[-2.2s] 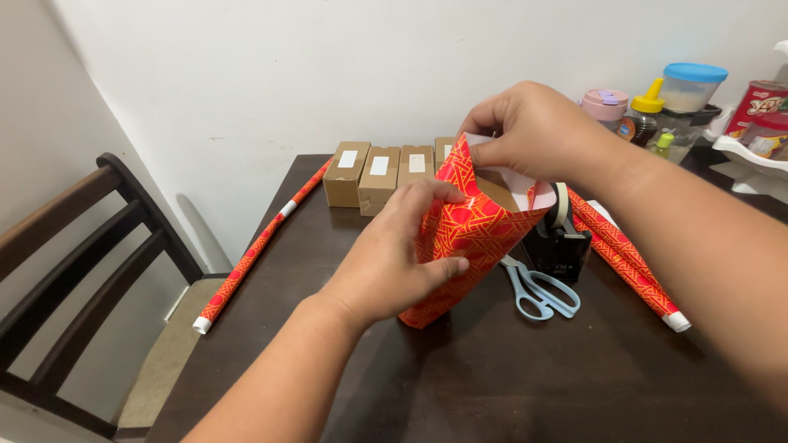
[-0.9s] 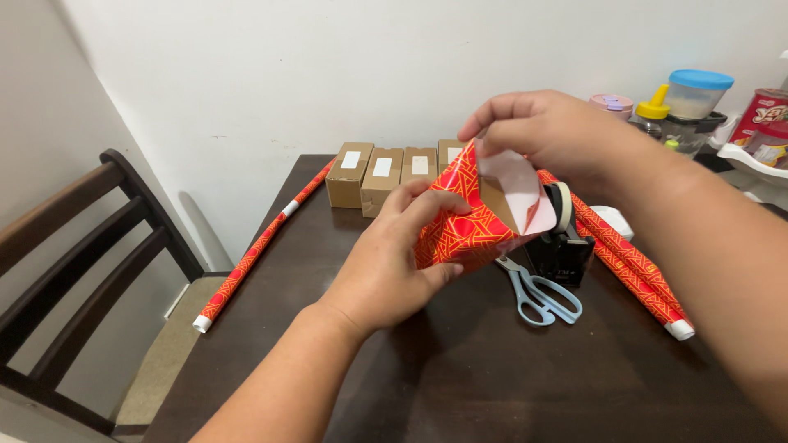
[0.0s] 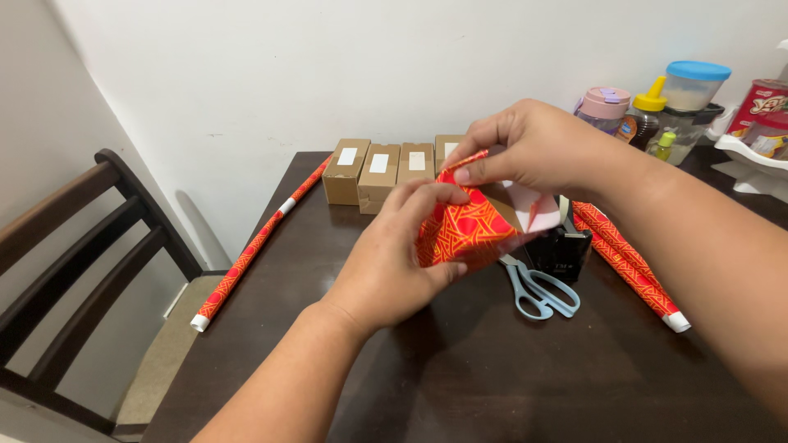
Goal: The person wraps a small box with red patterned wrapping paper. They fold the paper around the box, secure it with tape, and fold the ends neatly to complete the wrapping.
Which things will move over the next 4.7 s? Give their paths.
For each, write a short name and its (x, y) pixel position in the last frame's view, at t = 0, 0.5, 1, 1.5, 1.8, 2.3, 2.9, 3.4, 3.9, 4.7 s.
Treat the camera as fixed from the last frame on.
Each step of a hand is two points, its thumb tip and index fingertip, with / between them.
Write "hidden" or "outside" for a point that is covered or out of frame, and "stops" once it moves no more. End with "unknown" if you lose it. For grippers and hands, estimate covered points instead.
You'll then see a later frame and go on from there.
box in red patterned wrapping paper: (470, 226) (433, 227) (426, 233) (427, 231) (426, 226) (425, 227) (424, 227) (423, 228) (434, 219) (442, 210)
left hand: (462, 273)/(460, 200) (442, 248)/(426, 176) (444, 250)/(422, 179) (446, 249)/(427, 172) (446, 251)/(425, 161) (444, 250)/(415, 165) (439, 247)/(414, 163) (435, 248)/(407, 176) (441, 249)/(421, 174) (443, 244)/(441, 187)
right hand: (460, 177)/(450, 170) (474, 223)/(456, 198) (456, 232)/(451, 208) (447, 235)/(426, 212) (449, 235)/(444, 223) (444, 234)/(457, 223) (458, 233)/(469, 210) (457, 225)/(443, 214) (457, 178)/(433, 170) (485, 204)/(485, 207)

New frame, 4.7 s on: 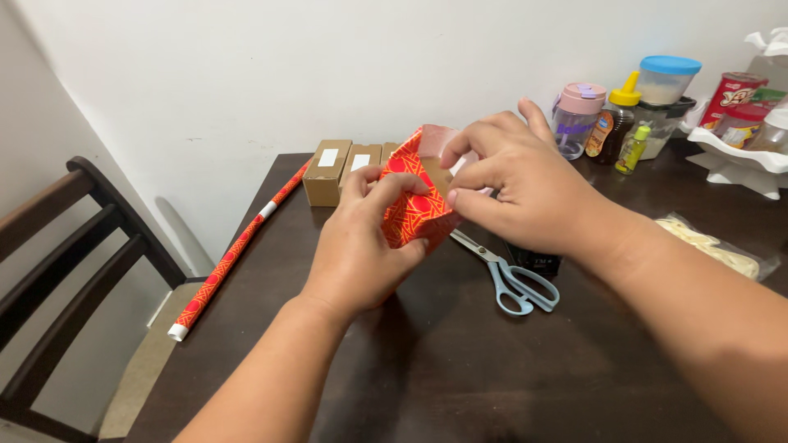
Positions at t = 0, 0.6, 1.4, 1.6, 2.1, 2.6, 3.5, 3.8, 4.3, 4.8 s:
box in red patterned wrapping paper: (416, 209) (435, 209) (441, 201) (441, 201) (443, 204) (442, 203) (444, 205) (443, 203) (443, 207) (437, 210)
piece of clear tape: hidden hidden hidden hidden hidden hidden (547, 233) (535, 213) (502, 157) (461, 180)
left hand: (419, 243)/(415, 187) (427, 251)/(429, 197) (431, 248)/(432, 197) (429, 246)/(433, 196) (426, 246)/(437, 200) (428, 248)/(435, 203) (442, 249)/(437, 197) (448, 246)/(439, 194) (434, 249)/(437, 201) (425, 251)/(430, 203)
right hand: (457, 202)/(459, 205) (475, 174)/(456, 166) (542, 229)/(545, 224) (542, 230)/(553, 226) (537, 223)/(538, 229) (538, 225)/(535, 231) (550, 244)/(557, 260) (551, 246)/(555, 251) (502, 147)/(502, 159) (456, 174)/(453, 175)

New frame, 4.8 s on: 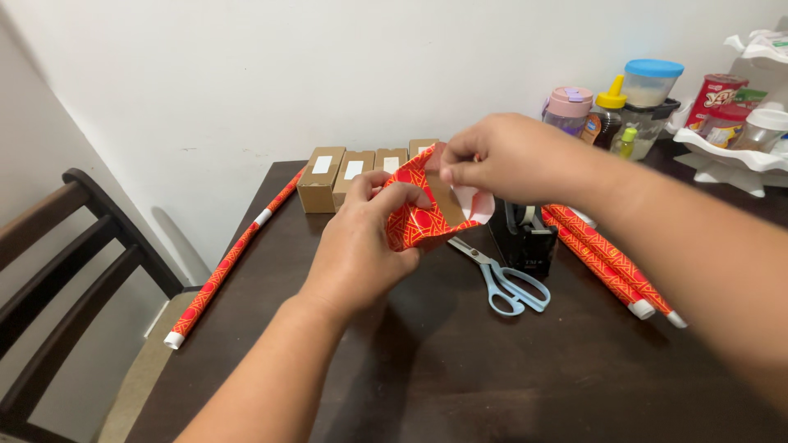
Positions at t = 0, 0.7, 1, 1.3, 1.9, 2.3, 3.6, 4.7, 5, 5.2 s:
box in red patterned wrapping paper: (425, 212) (411, 212) (411, 213) (411, 213) (412, 212) (408, 212) (426, 234) (420, 244) stops
left hand: (414, 253)/(418, 205) (407, 248)/(416, 204) (407, 249)/(415, 202) (407, 250)/(417, 202) (408, 249)/(415, 205) (404, 249)/(410, 203) (427, 221)/(385, 158) (429, 253)/(411, 176) (434, 254)/(419, 174) (436, 257)/(427, 176)
right hand: (443, 177)/(440, 177) (434, 192)/(441, 197) (437, 194)/(443, 199) (439, 199)/(448, 200) (431, 191)/(459, 194) (440, 209)/(452, 190) (424, 241)/(447, 164) (446, 225)/(455, 217) (440, 229)/(439, 212) (433, 230)/(428, 214)

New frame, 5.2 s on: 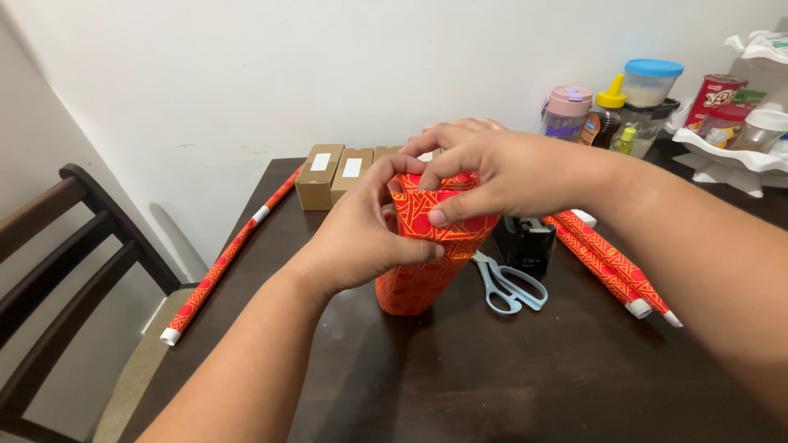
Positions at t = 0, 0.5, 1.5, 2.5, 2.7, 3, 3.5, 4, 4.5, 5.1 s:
box in red patterned wrapping paper: (428, 241) (434, 248) (422, 246) (431, 249) (434, 246) (438, 255) (439, 238) (440, 216) stops
left hand: (438, 254)/(430, 173) (439, 211)/(437, 176) (402, 204)/(412, 185) (440, 265)/(416, 211) (446, 262)/(436, 197) (455, 257)/(447, 191) (460, 255)/(443, 205) (451, 239)/(429, 198) stops
right hand: (436, 227)/(431, 211) (431, 220)/(442, 209) (449, 212)/(451, 208) (460, 203)/(457, 203) (462, 201)/(457, 195) (466, 191)/(458, 186) (469, 185)/(467, 184) (538, 134)/(523, 144) (552, 220)/(551, 229) (534, 222)/(534, 229)

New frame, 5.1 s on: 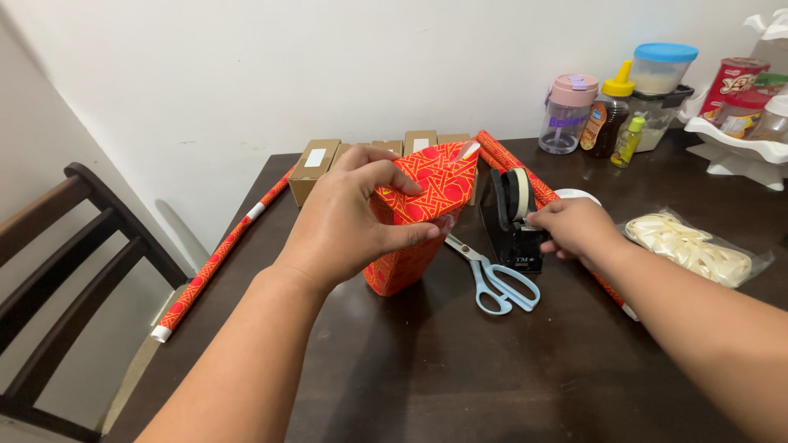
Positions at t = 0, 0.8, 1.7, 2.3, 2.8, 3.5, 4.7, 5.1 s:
box in red patterned wrapping paper: (419, 219) (419, 221) (413, 220) (407, 227) (414, 254) (425, 268) (428, 279) (425, 274)
piece of clear tape: hidden (532, 229) (498, 195) (456, 153) hidden hidden hidden hidden
left hand: (433, 236)/(409, 196) (434, 242)/(411, 200) (428, 237)/(406, 196) (426, 237)/(401, 197) (438, 236)/(412, 170) (442, 249)/(414, 208) (446, 257)/(413, 221) (445, 256)/(415, 218)
right hand: (529, 218)/(530, 226) (538, 236)/(536, 246) (534, 251)/(543, 253) (464, 140)/(456, 147) (436, 188)/(421, 159) (444, 197)/(436, 172) (439, 209)/(452, 200) (439, 211)/(447, 199)

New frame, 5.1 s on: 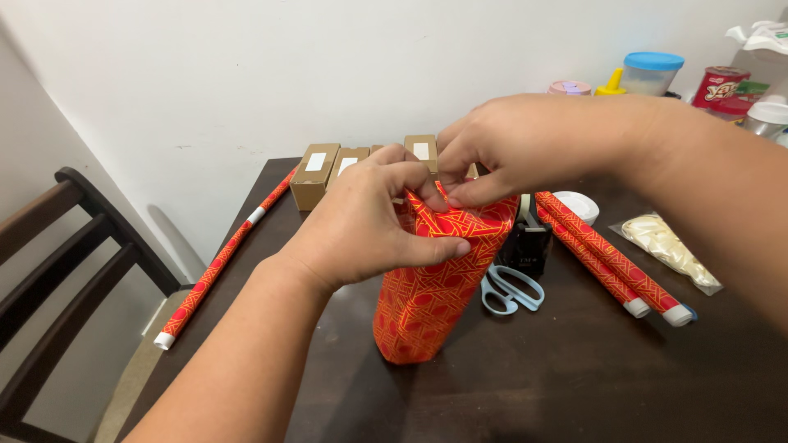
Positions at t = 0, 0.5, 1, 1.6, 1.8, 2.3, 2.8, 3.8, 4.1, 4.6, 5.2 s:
box in red patterned wrapping paper: (438, 271) (434, 264) (430, 233) (443, 209) (440, 219) (444, 231) (438, 232) (441, 218) (411, 225) (413, 249) (413, 252)
left hand: (460, 253)/(428, 216) (463, 254)/(429, 218) (456, 240)/(424, 200) (467, 241)/(412, 168) (467, 263)/(422, 179) (453, 276)/(439, 157) (452, 272)/(435, 172) (453, 264)/(418, 161) (443, 230)/(399, 144) (445, 230)/(399, 155) (446, 240)/(404, 160)
right hand: (452, 208)/(459, 197) (460, 206)/(468, 185) (459, 174)/(439, 134) (460, 149)/(450, 158) (460, 154)/(452, 166) (462, 128)/(443, 161) (465, 158)/(458, 169) (457, 151)/(444, 157) (477, 151)/(463, 125) (437, 195)/(445, 186) (435, 199)/(431, 190)

